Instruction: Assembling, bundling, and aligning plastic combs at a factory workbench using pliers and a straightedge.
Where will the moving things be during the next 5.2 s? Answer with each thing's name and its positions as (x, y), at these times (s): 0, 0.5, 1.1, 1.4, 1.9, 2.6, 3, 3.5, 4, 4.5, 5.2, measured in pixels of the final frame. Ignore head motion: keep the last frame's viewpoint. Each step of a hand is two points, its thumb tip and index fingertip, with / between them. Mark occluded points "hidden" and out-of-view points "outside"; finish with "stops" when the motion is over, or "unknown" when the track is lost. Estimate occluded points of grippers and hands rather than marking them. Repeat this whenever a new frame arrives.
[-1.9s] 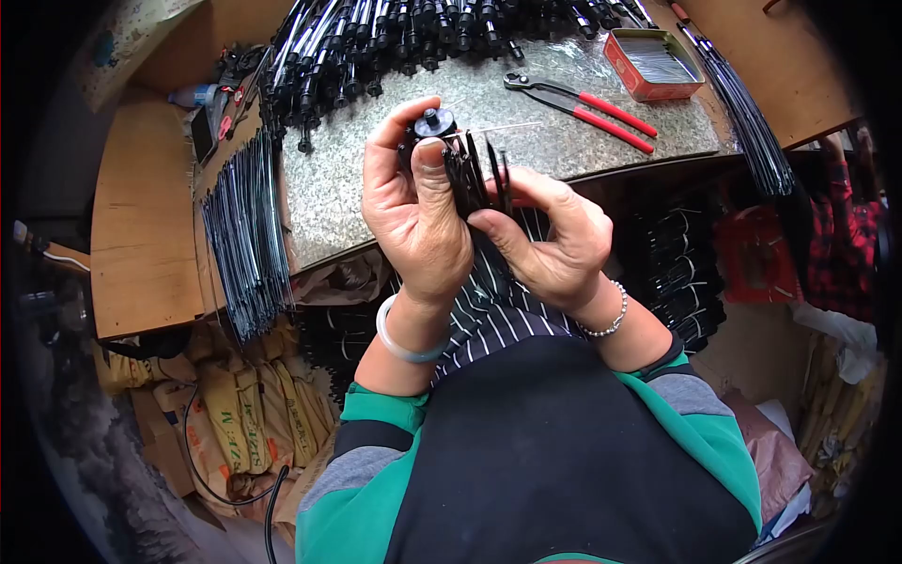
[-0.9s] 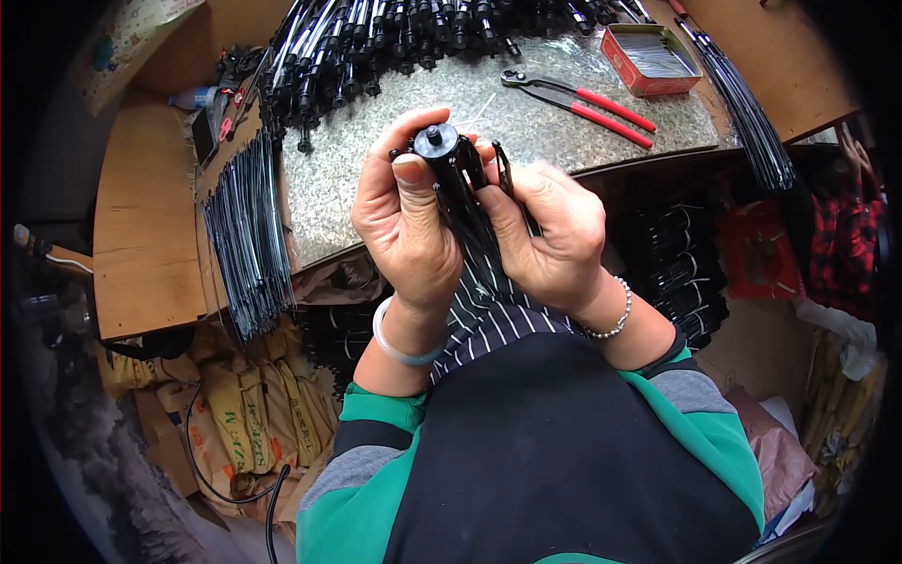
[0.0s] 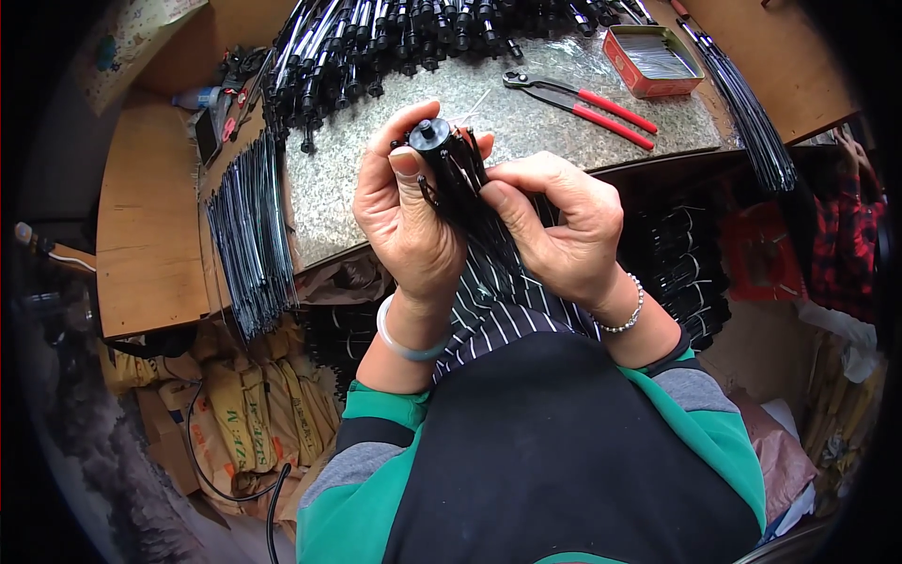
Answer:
black umbrella frame with shaft and ribs: (459, 186) (449, 184) (405, 208) (396, 215) (464, 244) (367, 187) (372, 178) (384, 201) (393, 207) (408, 200) (402, 179)
red-handled pliers: (578, 104) (578, 104) (578, 104) (578, 104) (578, 104) (565, 113) (525, 148) (526, 239) (523, 217) (516, 215) (528, 175)
left hand: (387, 162)/(422, 105) (376, 148)/(424, 95) (466, 169)/(454, 134) (462, 170)/(443, 124) (502, 201)/(499, 144) (405, 153)/(414, 128) (412, 143)/(415, 115) (432, 170)/(442, 129) (449, 173)/(451, 136) (457, 170)/(469, 143) (449, 142)/(438, 97)
right hand: (484, 195)/(492, 177) (475, 183)/(473, 162) (480, 259)/(496, 145) (479, 244)/(501, 155) (505, 193)/(516, 244) (606, 163)/(601, 123) (596, 180)/(592, 134) (601, 347)/(591, 298) (576, 239)/(565, 178) (573, 263)/(527, 199) (589, 213)/(594, 188)

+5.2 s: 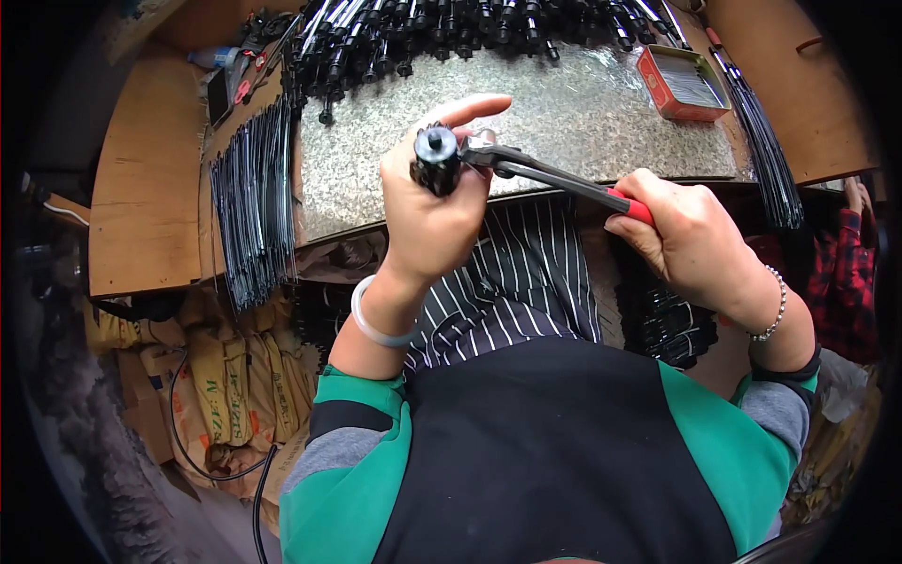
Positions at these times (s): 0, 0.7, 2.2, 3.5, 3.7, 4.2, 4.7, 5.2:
black umbrella frame with shaft and ribs: (438, 164) (549, 149) outside outside outside (486, 11) (486, 1) outside
red-handled pliers: (561, 179) hidden (675, 132) stops
left hand: (493, 134)/(487, 87) (380, 114)/(467, 80) outside (504, 12)/outside (507, 15)/outside (527, 41)/outside (523, 26)/outside (570, 37)/outside
right hand: (615, 224)/(622, 202) (576, 180)/(578, 87) (537, 55)/(534, 28) (539, 81)/(545, 66) (541, 87)/(544, 60) (523, 116)/(528, 57) (524, 93)/(524, 31) (522, 83)/(542, 16)

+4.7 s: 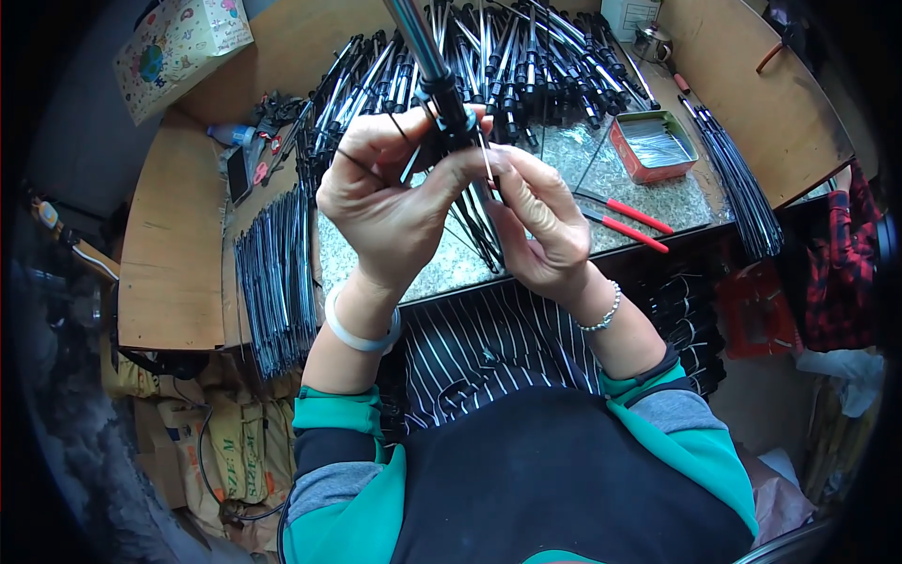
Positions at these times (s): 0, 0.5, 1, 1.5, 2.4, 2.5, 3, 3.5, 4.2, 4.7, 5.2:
black umbrella frame with shaft and ribs: (457, 134) (490, 136) (486, 155) (488, 142) (476, 132) (465, 147) (451, 153) (418, 198) (478, 294) (409, 263) (425, 246)
red-handled pliers: (609, 214) (609, 214) (609, 214) (609, 214) (609, 214) (609, 214) (609, 214) (609, 214) (609, 214) (594, 198) (541, 247)
left hand: (485, 158)/(426, 140) (508, 183)/(393, 73) (483, 172)/(456, 71) (498, 160)/(490, 87) (467, 144)/(473, 64) (431, 147)/(463, 67) (499, 162)/(470, 92) (474, 214)/(388, 121) (517, 298)/(491, 227) (458, 252)/(471, 241) (462, 242)/(449, 198)
right hand: (497, 200)/(487, 159) (494, 194)/(505, 132) (506, 199)/(475, 151) (510, 209)/(513, 178) (493, 210)/(498, 191) (486, 210)/(492, 191) (482, 223)/(503, 194) (494, 315)/(515, 234) (496, 304)/(502, 301) (620, 222)/(627, 209) (590, 264)/(585, 238)

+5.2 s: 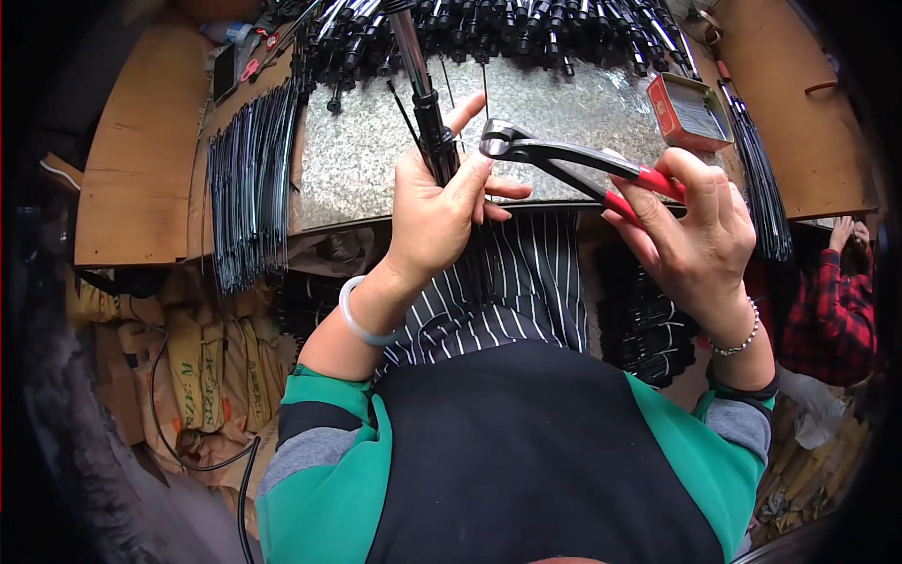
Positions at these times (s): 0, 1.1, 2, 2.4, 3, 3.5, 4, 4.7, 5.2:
black umbrella frame with shaft and ribs: (437, 148) (415, 176) (444, 168) (388, 157) (564, 289) (555, 138) (560, 224) (763, 178) hidden
red-handled pliers: (585, 172) (533, 225) (547, 213) (612, 159) stops
left hand: (486, 149)/(475, 100) (482, 180)/(484, 131) (487, 182)/(503, 151) (439, 133)/(473, 78) (602, 320)/(652, 312) (618, 61)/outside (468, 43)/outside (455, 158)/(442, 92) (354, 158)/(344, 141)
right hand: (627, 208)/(633, 177) (580, 260)/(581, 207) (593, 253)/(593, 241) (624, 221)/(610, 194) (593, 174)/(491, 199) (559, 292)/(576, 228) (626, 307)/(638, 264) (747, 214)/(758, 201) (654, 187)/(659, 164)

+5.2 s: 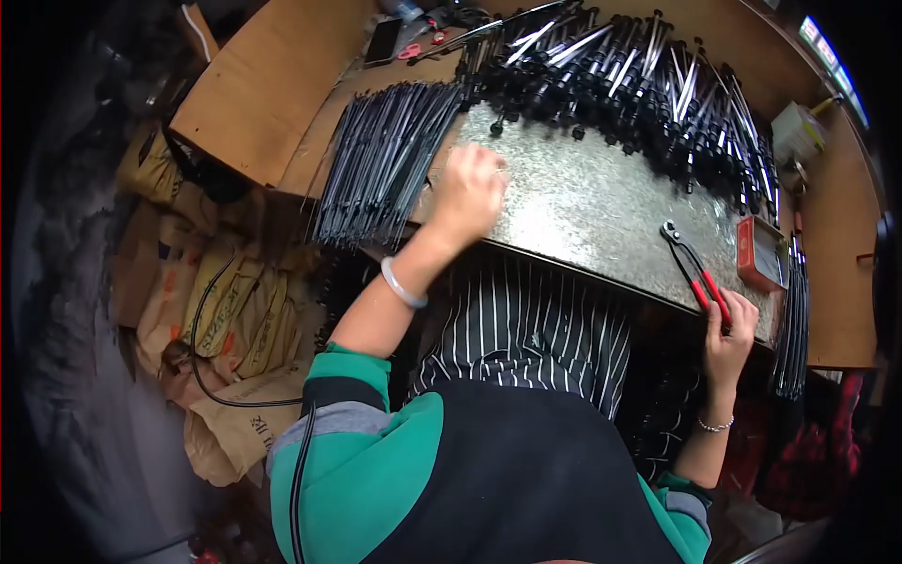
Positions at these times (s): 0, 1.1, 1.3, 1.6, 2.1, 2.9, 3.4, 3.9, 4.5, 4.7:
red-handled pliers: (696, 274) (730, 299) (738, 298) stops
bunch of thin black umbrella ribs: hidden (404, 87) (408, 83) (539, 61) (646, 193) (622, 266) (648, 242) (653, 234) (593, 132) (596, 151)
left hand: (498, 182)/(495, 163) (395, 109)/(381, 103) (400, 110)/(384, 97) (507, 101)/(507, 63) (612, 234)/(611, 201) (589, 365)/(572, 395) (595, 432)/(591, 424) (670, 166)/(666, 84) (554, 10)/outside (593, 48)/(583, 11)
right hand: (719, 304)/(729, 288) (703, 266)/(724, 245) (639, 243)/(657, 211) (568, 179)/(582, 129) (668, 130)/(654, 156) (677, 307)/(683, 299) (633, 364)/(615, 349) (654, 380)/(621, 359) (692, 351)/(708, 343) (696, 361)/(704, 366)

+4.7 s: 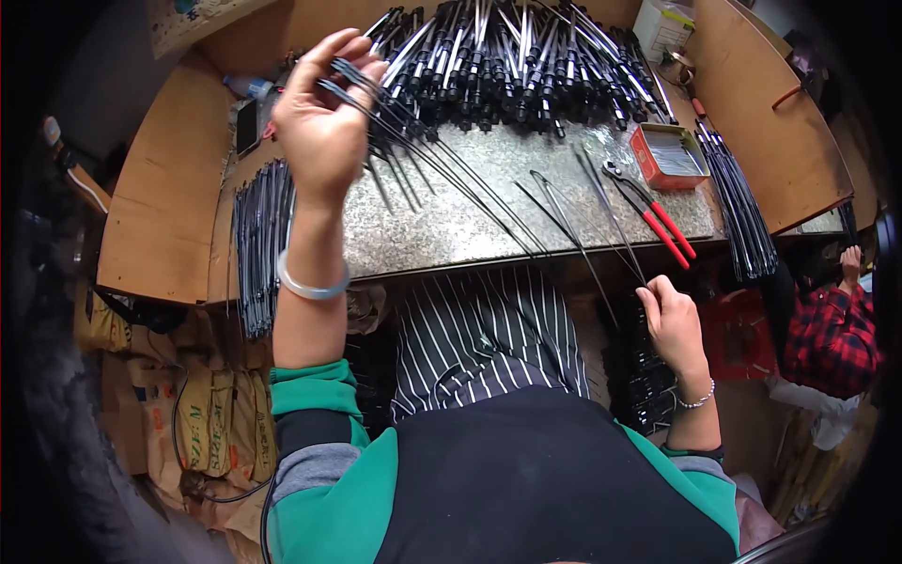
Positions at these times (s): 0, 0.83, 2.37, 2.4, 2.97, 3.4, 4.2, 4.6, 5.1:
bunch of thin black umbrella ribs: (430, 152) (461, 176) (585, 125) (574, 128) (572, 112) (570, 113) (520, 140) (549, 161) (602, 123)
thin black folding umbrella rib: hidden hidden hidden hidden (288, 164) (270, 141) hidden hidden hidden
right hand: (644, 293)/(654, 294) (628, 287)/(648, 303) (644, 225)/(604, 183) (640, 223)/(598, 178) (607, 181)/(576, 148) (597, 180)/(566, 152) (546, 223)/(520, 201) (560, 214)/(548, 211) (634, 178)/(602, 165)

